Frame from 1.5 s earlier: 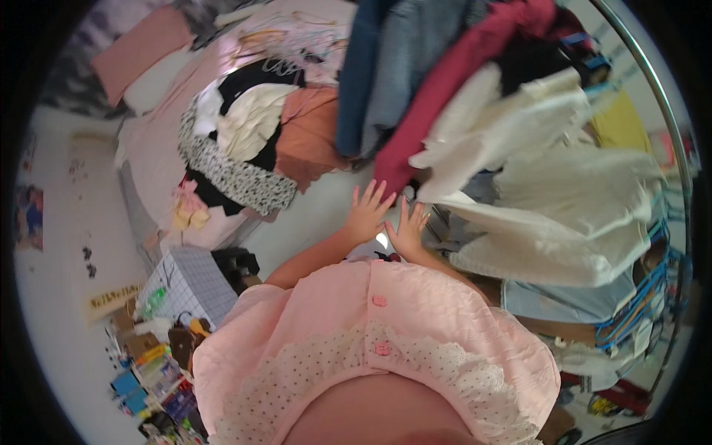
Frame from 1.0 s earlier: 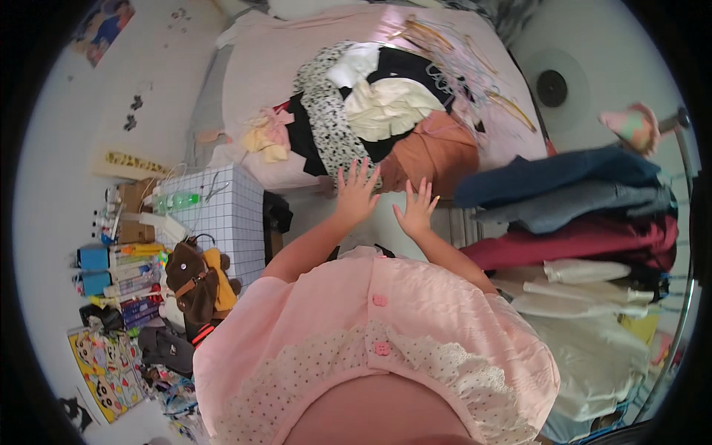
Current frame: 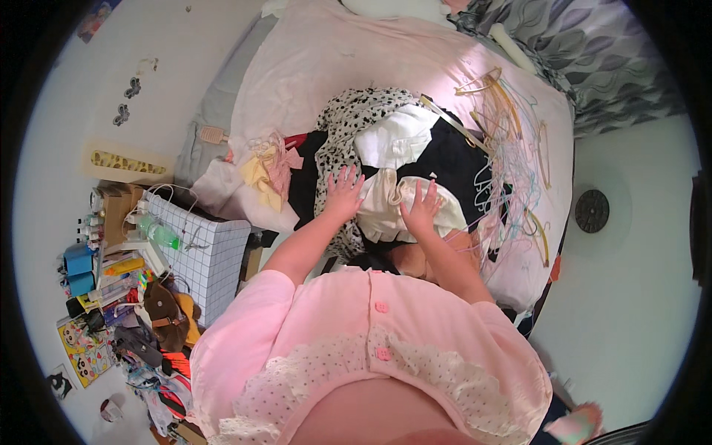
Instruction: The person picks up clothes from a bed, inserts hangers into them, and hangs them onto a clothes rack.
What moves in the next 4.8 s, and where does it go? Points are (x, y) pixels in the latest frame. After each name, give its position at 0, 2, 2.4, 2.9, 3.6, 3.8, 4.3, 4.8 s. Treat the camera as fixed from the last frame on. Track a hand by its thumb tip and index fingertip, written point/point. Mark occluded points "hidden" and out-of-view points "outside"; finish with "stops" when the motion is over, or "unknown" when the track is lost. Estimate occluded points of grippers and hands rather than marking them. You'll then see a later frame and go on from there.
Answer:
white printed T-shirt: (396, 136) (398, 157) (401, 143) (416, 133) (386, 154) (391, 157) (387, 158) (383, 158)
left hand: (361, 201)/(363, 177) (399, 147)/(404, 140) (377, 161)/(382, 132) (378, 104)/(379, 104) (385, 93)/(392, 101) (384, 106)/(390, 112) (345, 156)/(345, 156) (331, 168)/(332, 168)
right hand: (402, 205)/(420, 181) (400, 173)/(427, 135) (420, 131)/(432, 117) (464, 139)/(483, 132) (399, 155)/(403, 151) (409, 144)/(410, 146) (397, 183)/(398, 178) (361, 196)/(362, 182)

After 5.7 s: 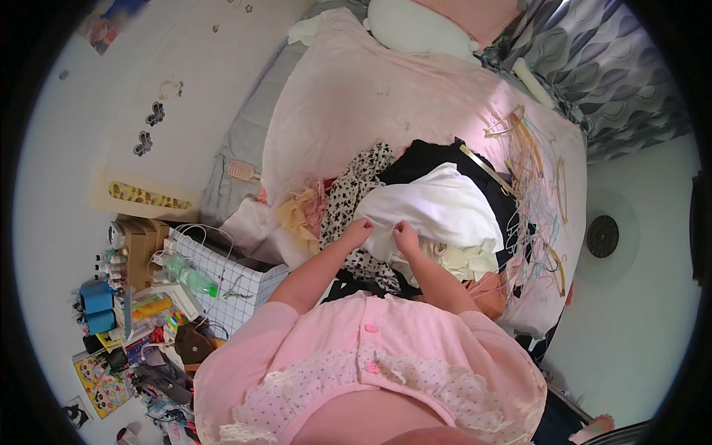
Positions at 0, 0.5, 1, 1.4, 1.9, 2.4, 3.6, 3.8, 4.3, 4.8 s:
white printed T-shirt: (425, 208) (428, 211) (463, 222) (466, 210) (480, 215) (465, 207) (460, 215) (459, 212) (452, 222) (460, 227)
left hand: (375, 230)/(371, 225) (387, 191)/(387, 182) (445, 201)/(453, 192) (436, 198)/(436, 187) (450, 201)/(452, 189) (423, 170)/(423, 163) (460, 195)/(464, 184) (463, 198)/(470, 183) (431, 187)/(434, 168) (435, 195)/(439, 181)
right hand: (396, 232)/(397, 227) (439, 198)/(439, 192) (453, 209)/(455, 195) (495, 196)/(491, 183) (521, 209)/(525, 203) (514, 203)/(514, 189) (453, 212)/(465, 197) (458, 211)/(466, 200) (494, 225)/(500, 217) (501, 237)/(508, 225)

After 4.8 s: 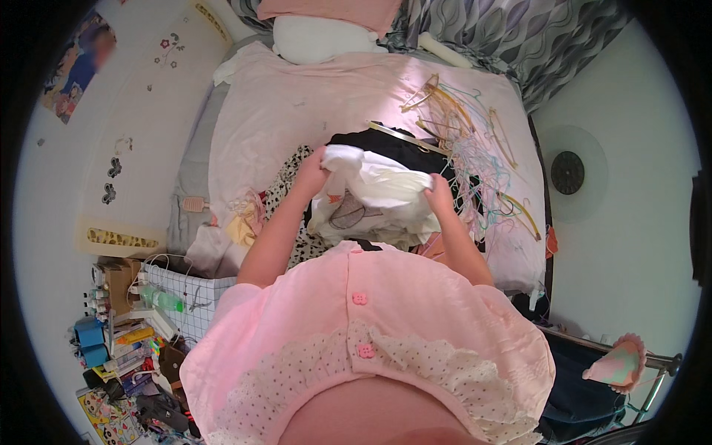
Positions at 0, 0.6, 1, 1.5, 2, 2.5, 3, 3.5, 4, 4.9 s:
white printed T-shirt: (373, 189) (367, 183) (367, 183) (372, 197) (363, 197) (368, 195) (369, 200) (378, 191) (385, 194) (391, 199)
left hand: (330, 164)/(330, 151) (353, 181)/(343, 162) (335, 166)/(333, 163) (359, 182)/(361, 170) (346, 177)/(343, 171) (339, 180)/(333, 174) (366, 173)/(364, 161) (355, 196)/(356, 176) (350, 187)/(347, 175) (365, 188)/(377, 169)
right hand: (427, 189)/(431, 176) (368, 161)/(368, 156) (399, 171)/(402, 164) (376, 186)/(376, 164) (374, 191)/(380, 161) (396, 176)/(403, 169) (369, 173)/(371, 161) (401, 159)/(398, 159) (429, 166)/(425, 162) (433, 194)/(429, 191)

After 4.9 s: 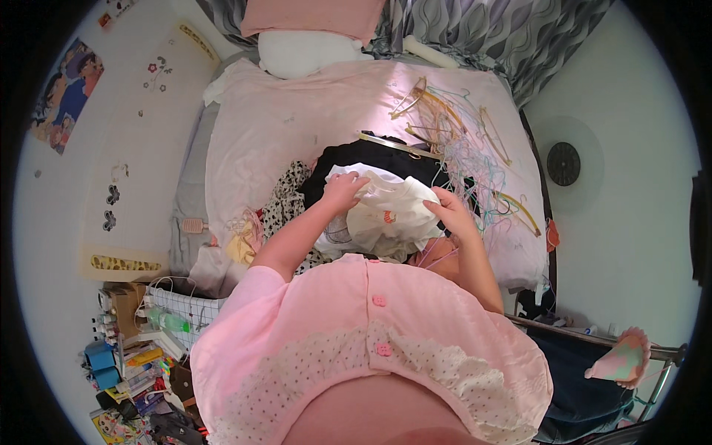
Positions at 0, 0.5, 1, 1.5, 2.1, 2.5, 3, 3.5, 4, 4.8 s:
left hand: (358, 201)/(368, 181) (348, 191)/(348, 180) (342, 192)/(339, 189) (343, 186)/(347, 188) (340, 183)/(334, 181) (336, 176)/(343, 175) (334, 188)/(333, 182) (340, 191)/(337, 188) (382, 204)/(384, 196) (340, 196)/(342, 191)
right hand: (424, 204)/(420, 201) (432, 207)/(429, 203) (470, 200)/(471, 196) (469, 196)/(469, 186) (464, 207)/(465, 204) (467, 202)/(468, 201) (467, 203)/(467, 200) (457, 201)/(458, 197) (413, 187)/(416, 182) (460, 233)/(462, 232)

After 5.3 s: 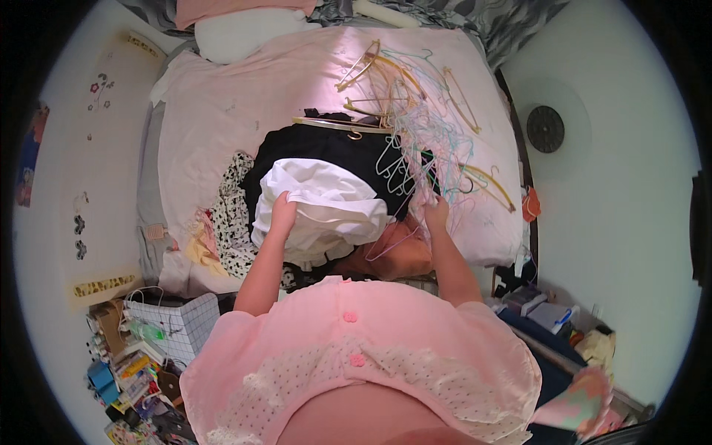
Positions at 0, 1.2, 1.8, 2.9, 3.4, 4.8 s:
white printed T-shirt: (323, 206) (321, 205) (321, 204) (316, 207) (300, 213) (301, 208)
teal plastic hanger: hidden (451, 166) (447, 171) (445, 185) (339, 187) (330, 200)
left hand: (295, 196)/(297, 194) (294, 199)/(298, 198) (295, 198)/(298, 194) (283, 194)/(285, 190) (254, 194)/(253, 186) (249, 182)/(251, 179)
right hand: (426, 203)/(437, 194) (456, 196)/(455, 202) (443, 204)/(442, 205) (437, 229)/(433, 232) (415, 222)/(416, 237) (364, 176)/(368, 188)

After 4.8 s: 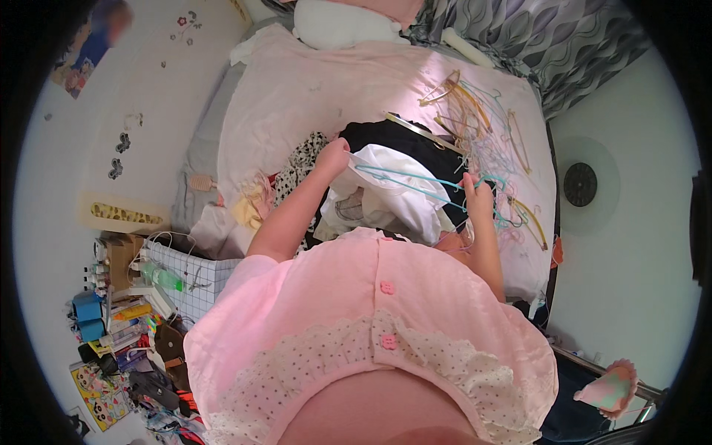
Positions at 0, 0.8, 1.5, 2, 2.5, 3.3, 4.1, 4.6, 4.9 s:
teal plastic hanger: (428, 187) (421, 185) (437, 190) (437, 194) (421, 193) (424, 192) (425, 190) (421, 185) (421, 162)
left hand: (345, 152)/(347, 151) (365, 146)/(368, 143) (353, 148)/(352, 133) (359, 146)/(359, 139) (379, 169)/(381, 165) (380, 162)/(376, 159) (382, 172)/(380, 164) (387, 172)/(386, 166) (378, 152)/(376, 146)
right hand: (466, 173)/(462, 186) (442, 170)/(438, 179) (454, 173)/(448, 184) (450, 182)/(445, 188) (423, 180)/(422, 183) (432, 181)/(428, 185) (432, 180)/(429, 184) (426, 172)/(424, 175) (415, 171)/(423, 161)

